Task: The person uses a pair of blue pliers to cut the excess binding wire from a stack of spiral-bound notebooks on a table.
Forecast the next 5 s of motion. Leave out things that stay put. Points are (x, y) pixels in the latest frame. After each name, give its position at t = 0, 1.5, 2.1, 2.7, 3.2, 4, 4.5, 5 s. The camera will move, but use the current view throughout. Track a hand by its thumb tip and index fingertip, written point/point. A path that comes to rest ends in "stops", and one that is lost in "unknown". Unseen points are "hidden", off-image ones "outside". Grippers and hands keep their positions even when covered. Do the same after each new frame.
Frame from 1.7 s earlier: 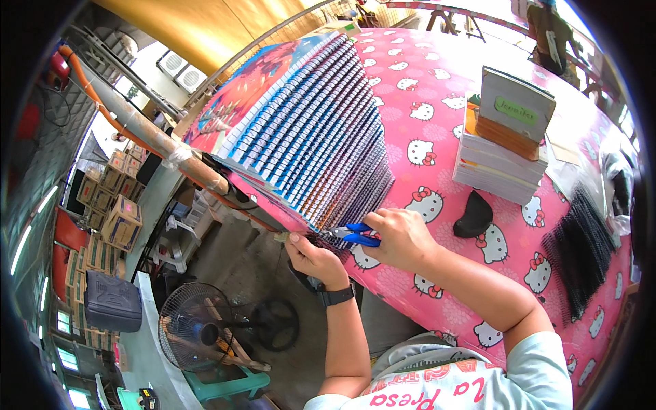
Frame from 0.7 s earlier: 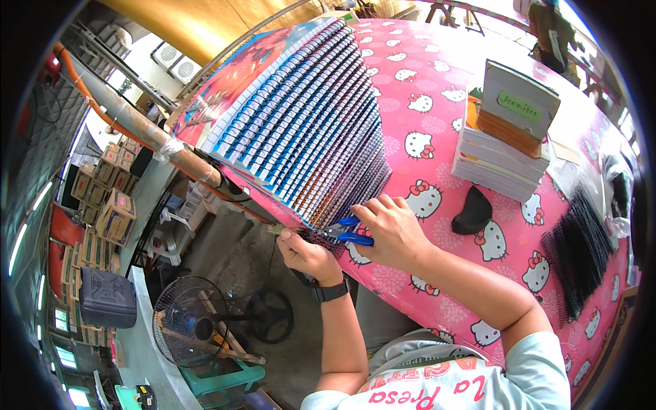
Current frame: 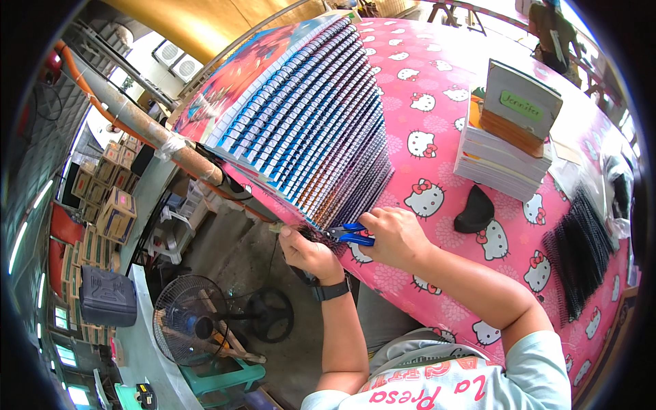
blue-handled pliers: (350, 234) (494, 262) (512, 273) (512, 273) (512, 273) (493, 263) (381, 239) (353, 239)
bunch of black wire clippings: hidden (407, 299) (473, 290) (618, 213) hidden hidden hidden hidden
left hand: (282, 230)/(302, 226) (394, 271)/(403, 287) (485, 281)/(477, 280) (578, 242)/(577, 217) (485, 277)/(489, 268) (312, 255)/(282, 242) (334, 240)/(324, 239) (333, 242)/(325, 240)
right hand: (368, 249)/(370, 229) (491, 277)/(504, 246) (496, 269)/(472, 271) (629, 206)/(625, 198) (525, 329)/(525, 310) (495, 291)/(504, 247) (397, 252)/(398, 236) (374, 247)/(373, 228)

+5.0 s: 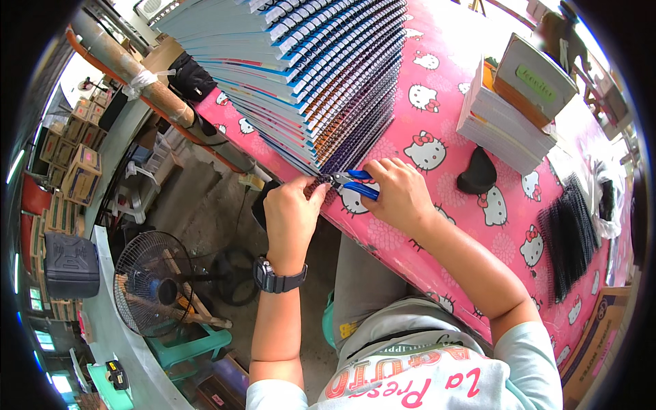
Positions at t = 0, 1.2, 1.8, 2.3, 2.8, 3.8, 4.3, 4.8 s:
blue-handled pliers: (352, 181) (418, 194) hidden hidden (474, 240) (357, 191) stops
short black coil piece: (317, 184) (321, 191) (623, 206) hidden hidden hidden hidden hidden
left hand: (322, 187)/(313, 184) (338, 194)/(326, 185) (620, 209)/(623, 203) (596, 218)/(605, 209) (339, 200)/(335, 187) (335, 196)/(324, 186) (334, 197)/(324, 186) (328, 194)/(322, 189)
right hand: (369, 196)/(370, 175) (420, 212)/(422, 185) (450, 233)/(454, 206) (446, 237)/(454, 212) (450, 243)/(459, 224) (375, 206)/(374, 183) (378, 202)/(378, 182) (375, 201)/(371, 172)

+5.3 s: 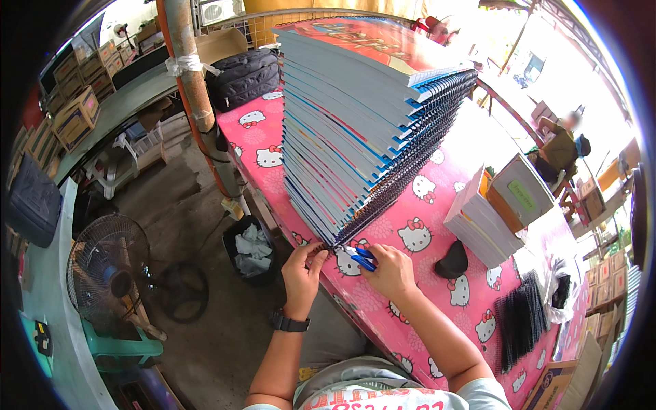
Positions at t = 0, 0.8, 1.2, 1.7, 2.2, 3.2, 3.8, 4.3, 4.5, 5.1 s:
blue-handled pliers: (359, 257) (352, 254) (351, 256) (347, 256) (352, 255) (366, 250) (366, 250) (366, 250) (366, 250) (380, 261)
small bunch of black coil ends: (317, 253) (316, 255) (316, 254) (315, 256) (318, 258) (579, 293) hidden hidden hidden hidden
left hand: (327, 253)/(320, 245) (325, 256)/(317, 249) (325, 255)/(318, 248) (324, 255)/(317, 250) (329, 260)/(320, 253) (473, 301)/(481, 281) (415, 279)/(416, 267) (414, 276)/(416, 265) (379, 258)/(378, 243) (256, 88)/(264, 47)
right hand: (364, 271)/(370, 254) (362, 266)/(369, 248) (359, 268)/(365, 256) (356, 266)/(363, 253) (364, 267)/(372, 250) (582, 298)/(580, 292) (544, 335)/(544, 333) (559, 318)/(564, 317) (583, 292)/(584, 292) (399, 281)/(395, 247)

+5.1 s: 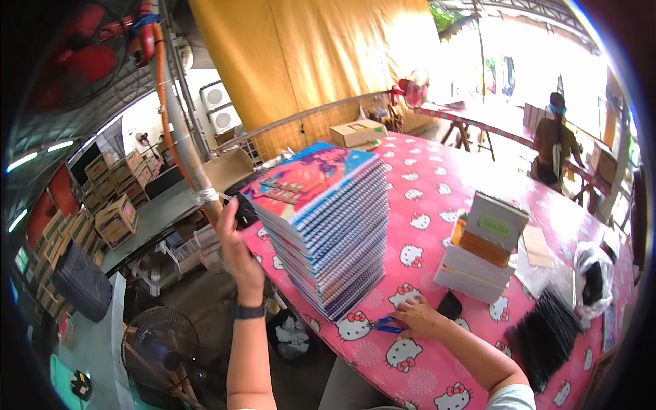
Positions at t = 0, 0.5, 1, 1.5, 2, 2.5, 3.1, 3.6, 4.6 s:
blue-handled pliers: (386, 325) (350, 251) (335, 266) (328, 260) (319, 269) (316, 270) (322, 274) (324, 281) (324, 290)
left hand: (239, 236)/(243, 205) (284, 189)/(296, 199) (287, 191)/(295, 201) (328, 217)/(303, 187) (321, 228)/(304, 187) (279, 175)/(285, 188) (266, 180)/(277, 199) stops
right hand: (404, 338)/(395, 311) (352, 274)/(353, 235) (342, 270)/(334, 246) (342, 274)/(340, 245) (337, 286)/(341, 248) (335, 285)/(333, 260) (344, 284)/(340, 264) (343, 296)/(340, 269) (343, 302)/(339, 280)

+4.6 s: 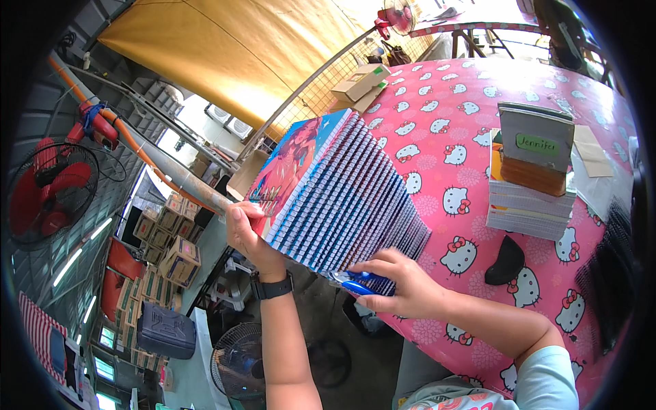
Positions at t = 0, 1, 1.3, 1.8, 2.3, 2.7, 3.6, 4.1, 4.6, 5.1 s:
blue-handled pliers: (354, 282) (360, 291) (363, 286) (367, 291) (362, 285) (365, 287) (368, 289) (370, 291) (378, 298) (376, 293)
left hand: (231, 210)/(257, 217) (233, 208)/(257, 218) (233, 209)/(255, 219) (245, 197)/(249, 212) (269, 167)/(258, 173) (266, 171)/(256, 174) (265, 168)/(256, 172) (259, 169)/(250, 176) (265, 165)/(254, 174) (262, 159)/(249, 175)
right hand: (366, 298)/(357, 274) (373, 311)/(364, 278) (375, 301)/(362, 268) (367, 298)/(363, 296) (377, 298)/(365, 269) (377, 301)/(366, 268) (381, 303)/(370, 273) (374, 308)/(369, 284) (379, 301)/(373, 303) (387, 303)/(377, 276)

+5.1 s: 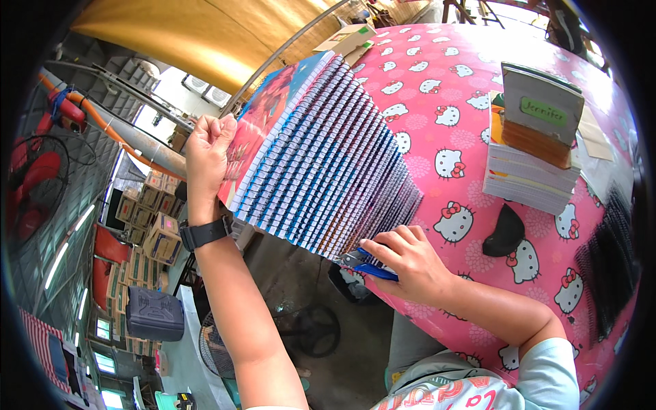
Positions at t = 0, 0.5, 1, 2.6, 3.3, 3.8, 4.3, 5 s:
blue-handled pliers: (366, 264) (366, 267) (366, 269) (371, 274) (372, 271) (373, 269) (375, 271) (380, 281)
left hand: (231, 116)/(217, 136) (233, 118)/(220, 135) (227, 139)/(239, 103) (230, 128)/(242, 107) stops
right hand: (378, 276)/(366, 245) (377, 282)/(367, 248) (371, 283)/(369, 268) (376, 286)/(374, 276) (383, 284)/(373, 255) (382, 282)/(376, 259) (382, 283)/(378, 261) (382, 292)/(376, 282)

